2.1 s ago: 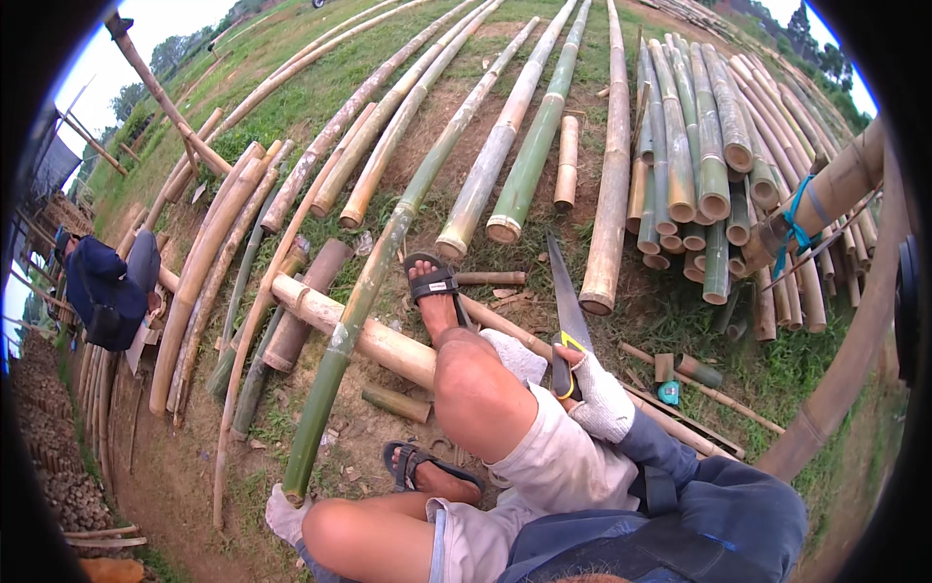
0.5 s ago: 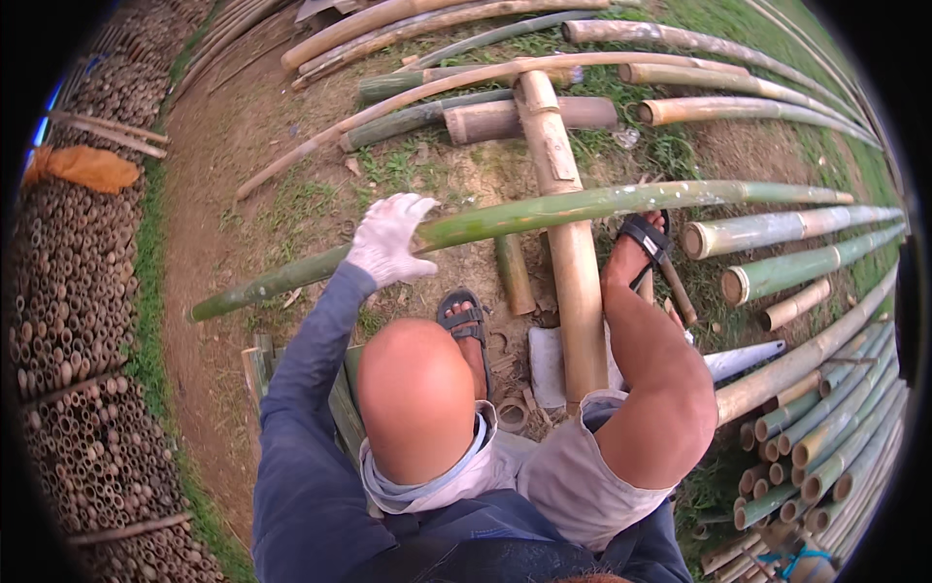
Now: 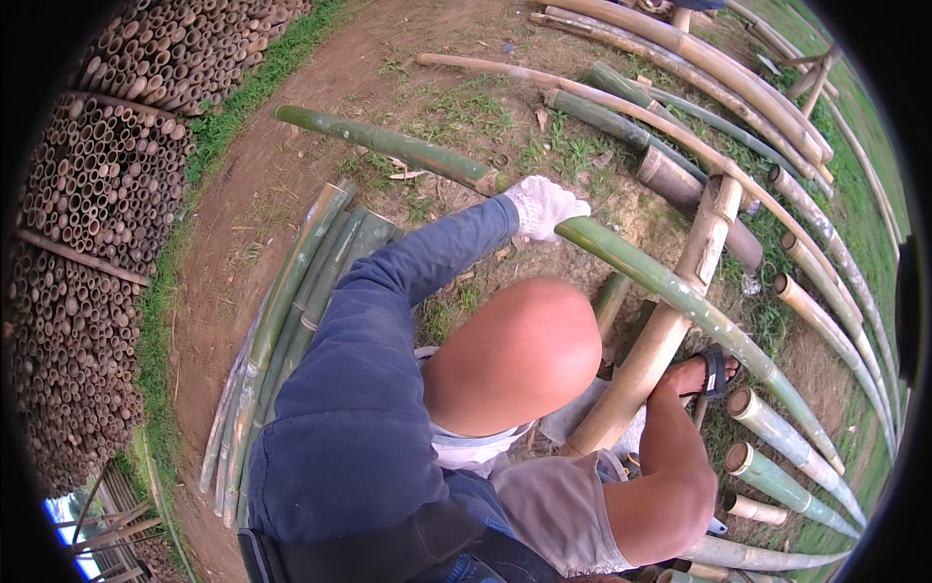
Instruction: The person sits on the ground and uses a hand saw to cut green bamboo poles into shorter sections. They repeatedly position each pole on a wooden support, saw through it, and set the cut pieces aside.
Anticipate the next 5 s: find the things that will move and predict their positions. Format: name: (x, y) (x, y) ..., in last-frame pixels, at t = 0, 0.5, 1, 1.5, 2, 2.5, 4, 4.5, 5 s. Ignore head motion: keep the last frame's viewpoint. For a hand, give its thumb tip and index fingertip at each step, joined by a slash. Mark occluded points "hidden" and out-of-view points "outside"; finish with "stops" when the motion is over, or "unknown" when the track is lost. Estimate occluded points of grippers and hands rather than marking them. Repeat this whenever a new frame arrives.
long green bamboo pole: (626, 259) (605, 276) (626, 296) (626, 296) (626, 296) (626, 296) (692, 331) (644, 260) (656, 259)
thin tan bamboo pole: (648, 117) (648, 117) (648, 117) (664, 130) (604, 179) (490, 183) (534, 214) (481, 172) (473, 174)
hand saw with black and yellow handle: (717, 525) (710, 520) (696, 500) (686, 495) (706, 514) stops
left hand: (563, 229)/(574, 217) (494, 232)/(523, 189) (648, 177)/(663, 146) (648, 129)/(658, 121) (558, 171)/(584, 161) (362, 146)/(371, 139) (573, 266)/(591, 249) (529, 227)/(543, 197) (566, 242)/(579, 205)
right hand: (708, 370)/(691, 341) (719, 372)/(711, 348) (724, 361)/(724, 349) (725, 349)/(723, 359) (770, 401)/(801, 380) (708, 344)/(707, 296) (699, 351)/(721, 325) (650, 456)/(665, 459) (559, 510)/(574, 514)

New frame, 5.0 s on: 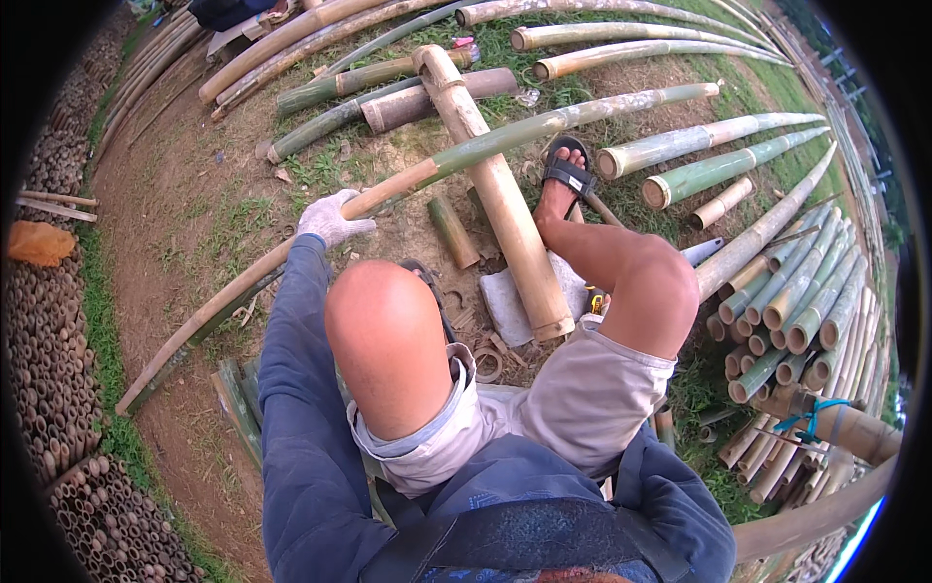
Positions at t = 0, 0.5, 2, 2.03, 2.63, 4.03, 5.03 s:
long green bamboo pole: (444, 163) (431, 177) (440, 185) (441, 184) (449, 172) (446, 168) (368, 213)
thin tan bamboo pole: (269, 262) (242, 286) (254, 289) (255, 289) (271, 270) (267, 263) (305, 266)
hand saw with black and yellow handle: (693, 255) hidden (501, 220) (501, 217) (501, 248) (504, 271) (479, 218)
left hand: (374, 227)/(357, 196) (384, 226)/(366, 203) (438, 210)/(420, 189) (438, 210)/(419, 188) (431, 202)/(416, 182) (428, 201)/(414, 188) (431, 196)/(415, 176)
right hand: (602, 373)/(616, 363) (602, 350)/(616, 336) (502, 284)/(513, 262) (506, 280)/(517, 257) (531, 295)/(531, 292) (514, 304)/(508, 285) (499, 284)/(504, 249)

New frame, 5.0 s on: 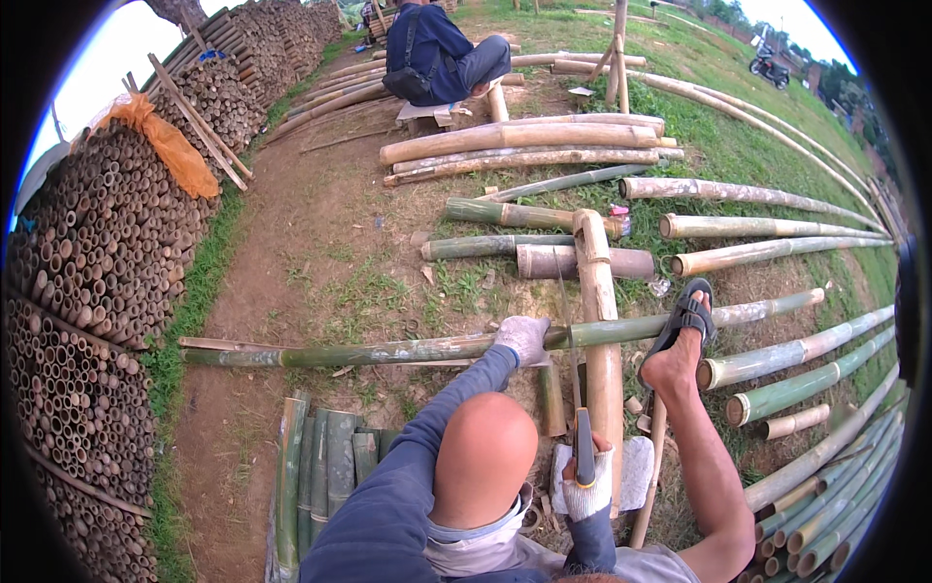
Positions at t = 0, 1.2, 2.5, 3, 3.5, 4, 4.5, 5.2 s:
long green bamboo pole: (488, 345) (485, 343) (546, 332) (547, 333) (547, 330) (546, 330) (547, 332) (558, 330)
hand saw with black and yellow handle: (580, 396) (580, 366) (578, 419) (571, 340) (576, 360) (584, 435) (584, 491) (584, 457)
left hand: (547, 357)/(541, 333) (549, 355)/(545, 332) (547, 351)/(543, 331) (545, 346)/(543, 330) (546, 344)/(542, 330) (544, 348)/(542, 330) (544, 351)/(541, 332) (552, 338)/(553, 327)
right hand: (572, 459)/(588, 432) (572, 429)/(592, 402) (569, 476)/(592, 443) (564, 401)/(585, 369) (569, 422)/(587, 389) (577, 490)/(596, 456) (569, 538)/(595, 504) (568, 508)/(589, 474)

